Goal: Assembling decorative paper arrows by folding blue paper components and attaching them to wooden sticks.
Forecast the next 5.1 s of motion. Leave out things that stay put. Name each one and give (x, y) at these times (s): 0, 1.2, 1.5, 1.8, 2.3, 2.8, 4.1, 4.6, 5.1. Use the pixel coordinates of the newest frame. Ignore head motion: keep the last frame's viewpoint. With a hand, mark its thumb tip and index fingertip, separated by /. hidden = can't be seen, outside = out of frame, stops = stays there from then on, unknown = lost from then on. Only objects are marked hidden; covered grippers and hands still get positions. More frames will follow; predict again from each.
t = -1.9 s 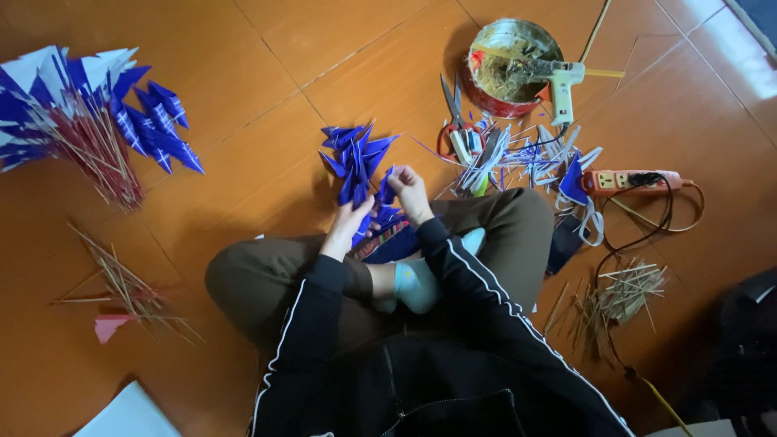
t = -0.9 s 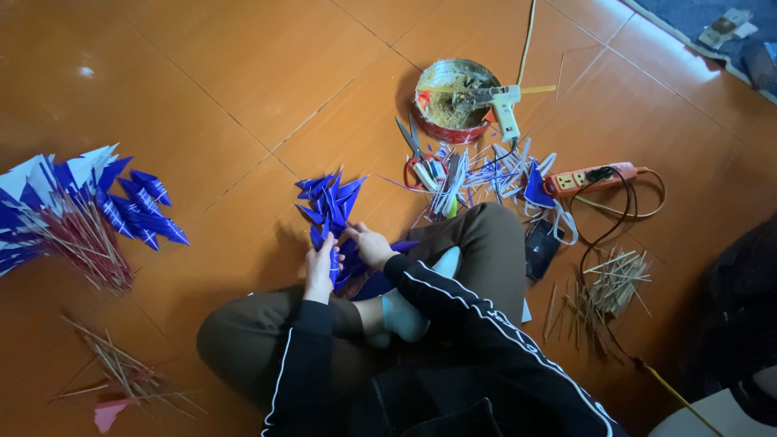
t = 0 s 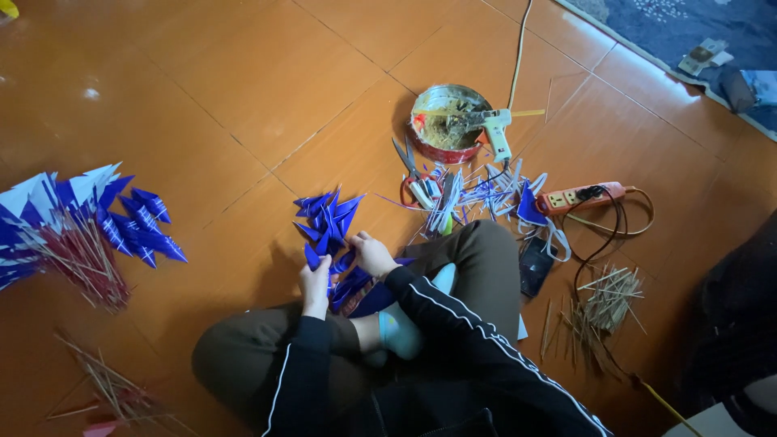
stack of folded blue paper pieces: (319, 263) (340, 276) (344, 278) (336, 272) (346, 258) (339, 249) (187, 257) (123, 299) (146, 277)
left hand: (330, 256)/(328, 259) (337, 250)/(335, 258) (329, 247)/(341, 265) (321, 244)/(329, 255) (325, 242)/(328, 248) (333, 248)/(327, 250) (180, 258)/(174, 263) (145, 288)/(130, 300) (204, 273)/(190, 272)
right hand: (357, 249)/(351, 247) (343, 259)/(343, 259) (344, 271)/(344, 279) (338, 276)/(336, 278) (337, 277)/(336, 261) (343, 273)/(338, 250) (336, 323)/(330, 322) (340, 324)/(335, 309) (337, 327)/(328, 318)

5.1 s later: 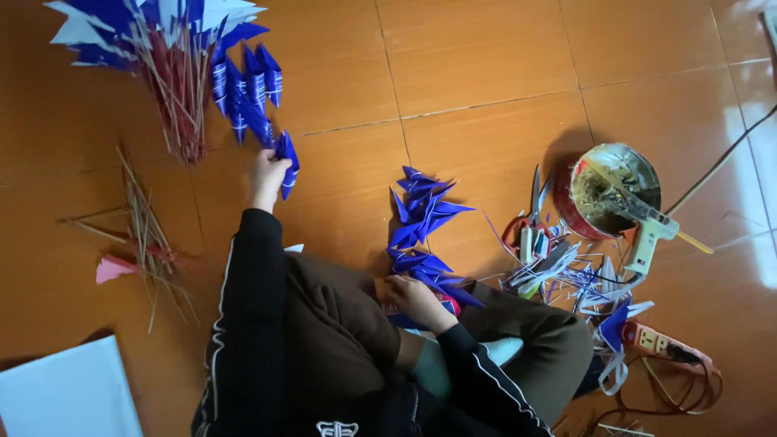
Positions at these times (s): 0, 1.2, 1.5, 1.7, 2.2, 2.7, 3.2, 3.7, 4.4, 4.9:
stack of folded blue paper pieces: (287, 164) (365, 152) stops
stack of folded blue paper pieces: hidden hidden (400, 227) (395, 229) (428, 227) (417, 230) (413, 233) (409, 225) (420, 237) (414, 230)
loose bunch of folded blue paper pieces: (422, 206) (425, 211) (444, 231) (449, 227) (499, 232) stops
left hand: (292, 162)/(278, 152) (416, 199)/(411, 180) (411, 218)/(409, 210) (407, 210)/(403, 206) (422, 217)/(428, 225) (414, 213)/(423, 218) (413, 212)/(415, 217) (414, 216)/(412, 228) (432, 223)/(435, 227) (423, 211)/(424, 214)
right hand: (388, 294)/(383, 280) (379, 289)/(372, 272) (397, 255)/(404, 248) (407, 248)/(412, 252) (444, 243)/(438, 256) (427, 248)/(423, 253) (413, 256)/(424, 250) (439, 235)/(441, 237) (422, 248)/(416, 253) (449, 234)/(463, 210)

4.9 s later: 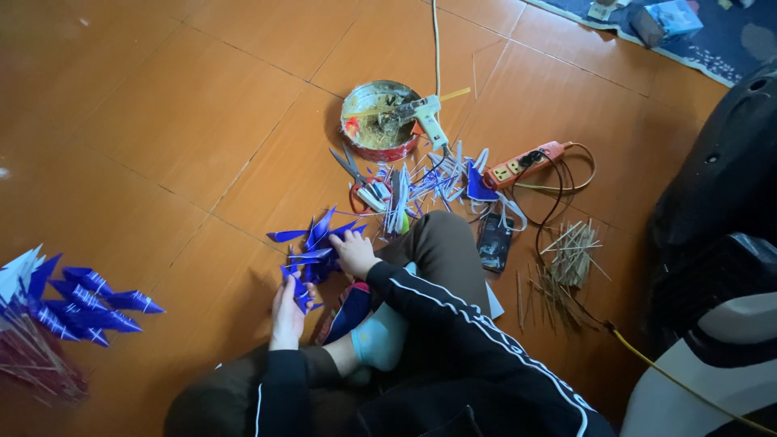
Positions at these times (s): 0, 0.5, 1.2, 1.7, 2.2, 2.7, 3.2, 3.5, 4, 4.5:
stack of folded blue paper pieces: (299, 290) (295, 287) (293, 297) (296, 299) (295, 295) (295, 292) (299, 292) (301, 299) (282, 303) (295, 305)
left hand: (288, 273)/(296, 272) (302, 275)/(300, 272) (294, 280)/(291, 284) (296, 280)/(292, 285) (296, 277)/(292, 279) (305, 279)/(299, 278) (298, 272)/(303, 276) (286, 274)/(304, 292) (262, 278)/(279, 281) (294, 277)/(304, 283)
right hand: (340, 261)/(331, 237) (328, 273)/(328, 261) (329, 277)/(318, 267) (322, 274)/(315, 268) (319, 275)/(306, 267) (312, 279)/(311, 265) (312, 281)/(305, 254) (310, 299)/(289, 283) (316, 293)/(313, 277) (329, 283)/(322, 276)

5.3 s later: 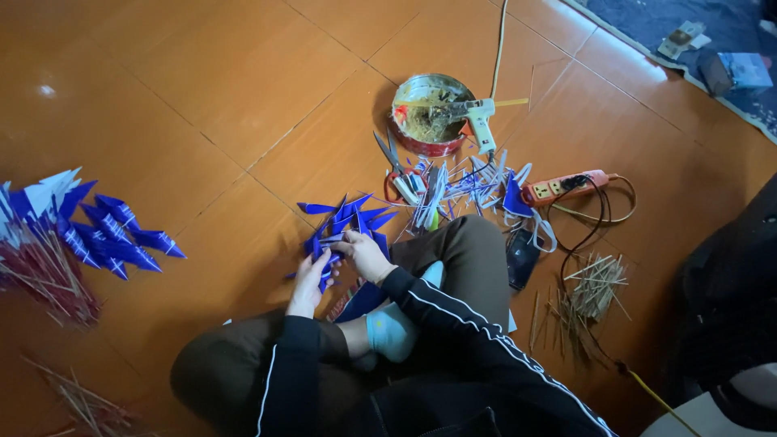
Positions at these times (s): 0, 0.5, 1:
right hand: (342, 244)/(329, 240) (338, 257)/(331, 233) (333, 272)/(324, 271)

